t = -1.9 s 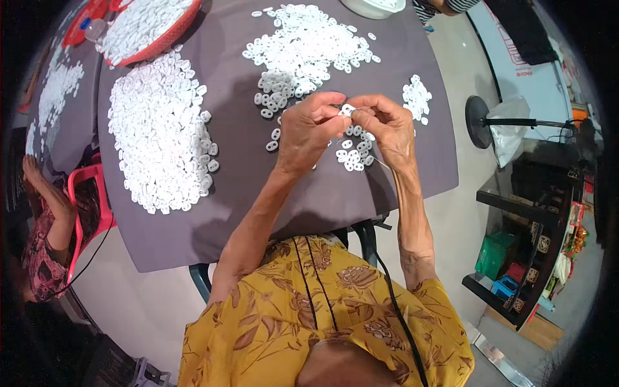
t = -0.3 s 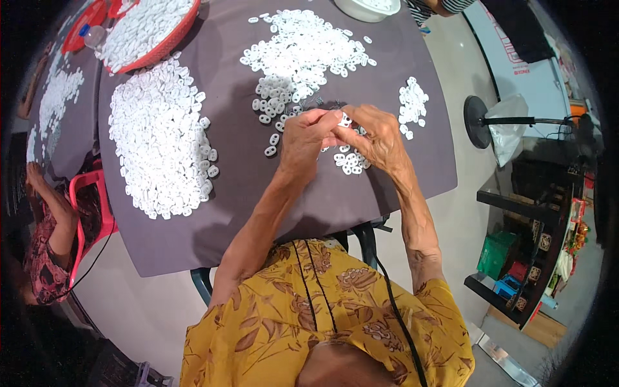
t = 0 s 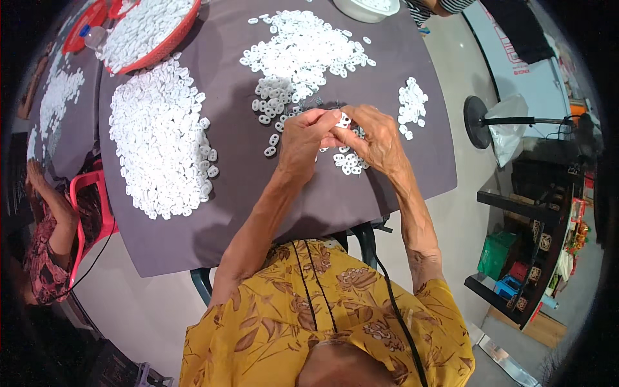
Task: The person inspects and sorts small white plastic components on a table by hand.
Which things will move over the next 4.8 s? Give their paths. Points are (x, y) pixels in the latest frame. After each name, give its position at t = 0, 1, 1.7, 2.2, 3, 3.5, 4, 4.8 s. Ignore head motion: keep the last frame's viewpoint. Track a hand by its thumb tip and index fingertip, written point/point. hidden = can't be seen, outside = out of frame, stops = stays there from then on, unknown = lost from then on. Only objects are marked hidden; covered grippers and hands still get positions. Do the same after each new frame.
white plastic cord lock: (343, 120) (346, 120) (237, 131) hidden hidden hidden hidden hidden
white plastic cord lock insert: hidden hidden (323, 148) (322, 148) (321, 142) (303, 128) (319, 103) (337, 100)
small metal spring: hidden hidden hidden hidden hidden (328, 108) (342, 107) (348, 100)
left hand: (337, 112)/(343, 122) (338, 113)/(344, 121) (234, 130)/(236, 131) (270, 143)/(267, 137) (318, 142)/(322, 150) (304, 129)/(307, 130) (318, 104)/(320, 105) (335, 102)/(338, 100)
right hand: (337, 131)/(344, 115) (339, 129)/(346, 117) (351, 122)/(351, 116) (335, 147)/(331, 142) (329, 149)/(328, 143) (333, 110)/(333, 106) (350, 100)/(348, 99) (356, 100)/(354, 96)

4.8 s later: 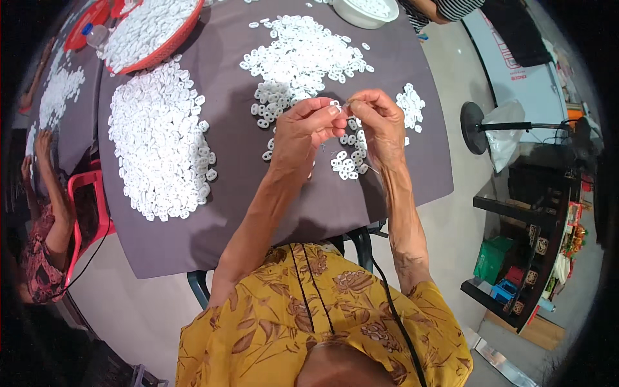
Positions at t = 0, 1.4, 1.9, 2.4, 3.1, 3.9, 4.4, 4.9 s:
white plastic cord lock insert: (335, 105) (342, 110) (343, 110) (344, 112) (345, 113) (314, 100) (308, 99) (325, 109)
white two-hole plastic shell: hidden hidden hidden hidden hidden hidden (344, 141) (346, 117)
left hand: (333, 107)/(335, 106) (341, 113)/(343, 109) (342, 113)/(344, 109) (345, 117)/(345, 113) (342, 113)/(345, 110) (314, 100)/(317, 99) (308, 99)/(311, 98) (329, 109)/(330, 107)
right hand: (353, 105)/(351, 102) (357, 111)/(357, 104) (358, 113)/(357, 108) (359, 111)/(356, 110) (363, 108)/(355, 101) (359, 120)/(358, 116) (347, 142)/(347, 133) (354, 114)/(350, 110)

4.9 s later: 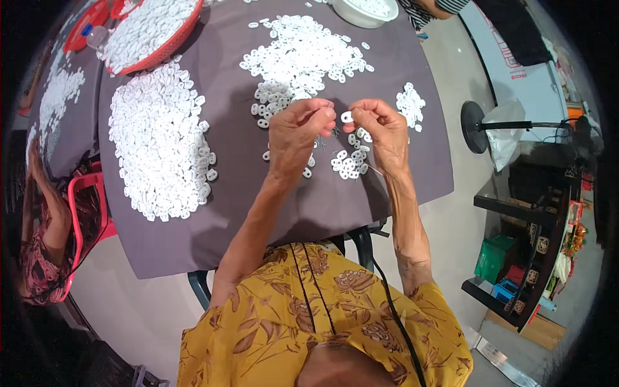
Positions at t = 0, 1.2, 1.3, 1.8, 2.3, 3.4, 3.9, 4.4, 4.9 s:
white plastic cord lock insert: (326, 108) (335, 113) (336, 114) (336, 112) (336, 113) (336, 114) (340, 119) (338, 124) (339, 124)
white two-hole plastic shell: (347, 117) (351, 101) (350, 101) (345, 100) (344, 106) (337, 117) (341, 120) stops
left hand: (330, 109)/(331, 106) (342, 116)/(343, 109) (343, 117)/(343, 110) (341, 116)/(344, 110) (342, 118)/(342, 108) (330, 108)/(337, 115) (335, 113)/(340, 119) (335, 115)/(340, 124) (335, 115)/(340, 125)
right hand: (355, 113)/(351, 110) (357, 106)/(352, 92) (356, 104)/(352, 90) (353, 106)/(348, 93) (351, 111)/(347, 99) (337, 126)/(339, 105) (334, 127)/(338, 108) (334, 132)/(341, 116) (335, 133)/(344, 119)

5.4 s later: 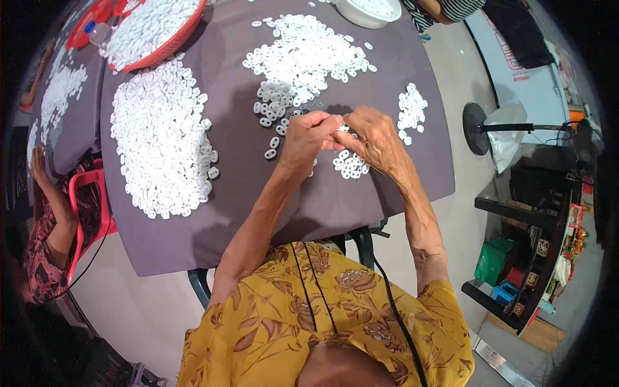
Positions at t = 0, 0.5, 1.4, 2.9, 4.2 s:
white two-hole plastic shell: (343, 128) (347, 128) (202, 143) (225, 153) (225, 153)
left hand: (338, 117)/(342, 127) (340, 118)/(345, 128) (208, 144)/(202, 138) (328, 112)/(332, 109) (338, 117)/(341, 111)
right hand: (338, 135)/(351, 126) (339, 134)/(353, 128) (336, 127)/(335, 124) (345, 106)/(342, 104) (350, 110)/(348, 112)

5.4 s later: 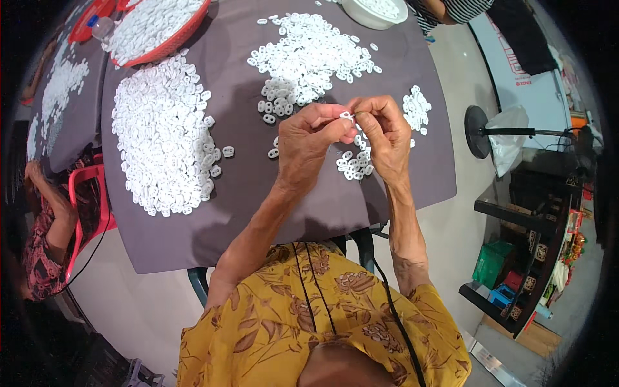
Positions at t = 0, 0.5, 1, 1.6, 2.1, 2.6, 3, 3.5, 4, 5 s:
white plastic cord lock insert: (346, 117) (346, 118) (343, 116) (344, 117) (340, 113) (316, 98) (320, 103) (322, 105) (305, 96) (336, 89)
small white plastic piece: hidden hidden hidden hidden hidden (357, 111) (357, 112) (369, 90) (395, 104) hidden
small metal spring: (353, 115) (351, 114) (349, 114) (348, 112) (348, 110) hidden hidden hidden hidden (344, 85)
left hand: (347, 121)/(348, 113) (346, 123)/(348, 114) (344, 120)/(345, 112) (345, 122)/(347, 115) (342, 116)/(343, 110) (319, 102)/(318, 97) (324, 105)/(324, 101) (327, 108)/(328, 106) (306, 98)/(310, 95) (340, 92)/(341, 90)
right hand: (360, 113)/(358, 113) (357, 112)/(355, 114) (358, 114)/(353, 111) (357, 117)/(355, 116) (362, 112)/(355, 107) (372, 117)/(370, 111) (367, 115)/(365, 108) (369, 103)/(367, 95) (397, 109)/(398, 106) (358, 122)/(364, 119)

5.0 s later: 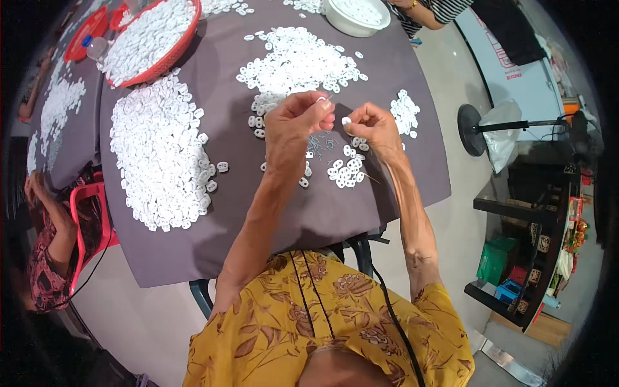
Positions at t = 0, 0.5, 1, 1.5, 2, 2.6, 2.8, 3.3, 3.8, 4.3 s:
white plastic cord lock insert: (322, 101) (325, 115) (331, 118) (329, 116) (334, 115) (333, 118) (333, 120) (335, 126) (335, 130) (332, 132)
white two-hole plastic shell: (346, 121) (340, 122) (348, 106) (341, 108) (340, 110) (336, 115) (335, 121) (336, 127) (336, 131) (332, 132)
left hand: (326, 103)/(327, 101) (328, 118)/(330, 114) (336, 120)/(338, 116) (335, 118)/(336, 115) (334, 117)/(335, 112) (329, 117)/(333, 117) (327, 115)/(333, 118) (326, 117)/(334, 124) (330, 121)/(335, 131) (328, 122)/(334, 132)
right hand: (348, 131)/(353, 127) (340, 132)/(341, 116) (353, 113)/(349, 99) (347, 113)/(346, 101) (346, 116)/(346, 107) (338, 122)/(340, 112) (330, 131)/(335, 110) (331, 133)/(334, 115) (332, 137)/(338, 121) (329, 139)/(337, 128)

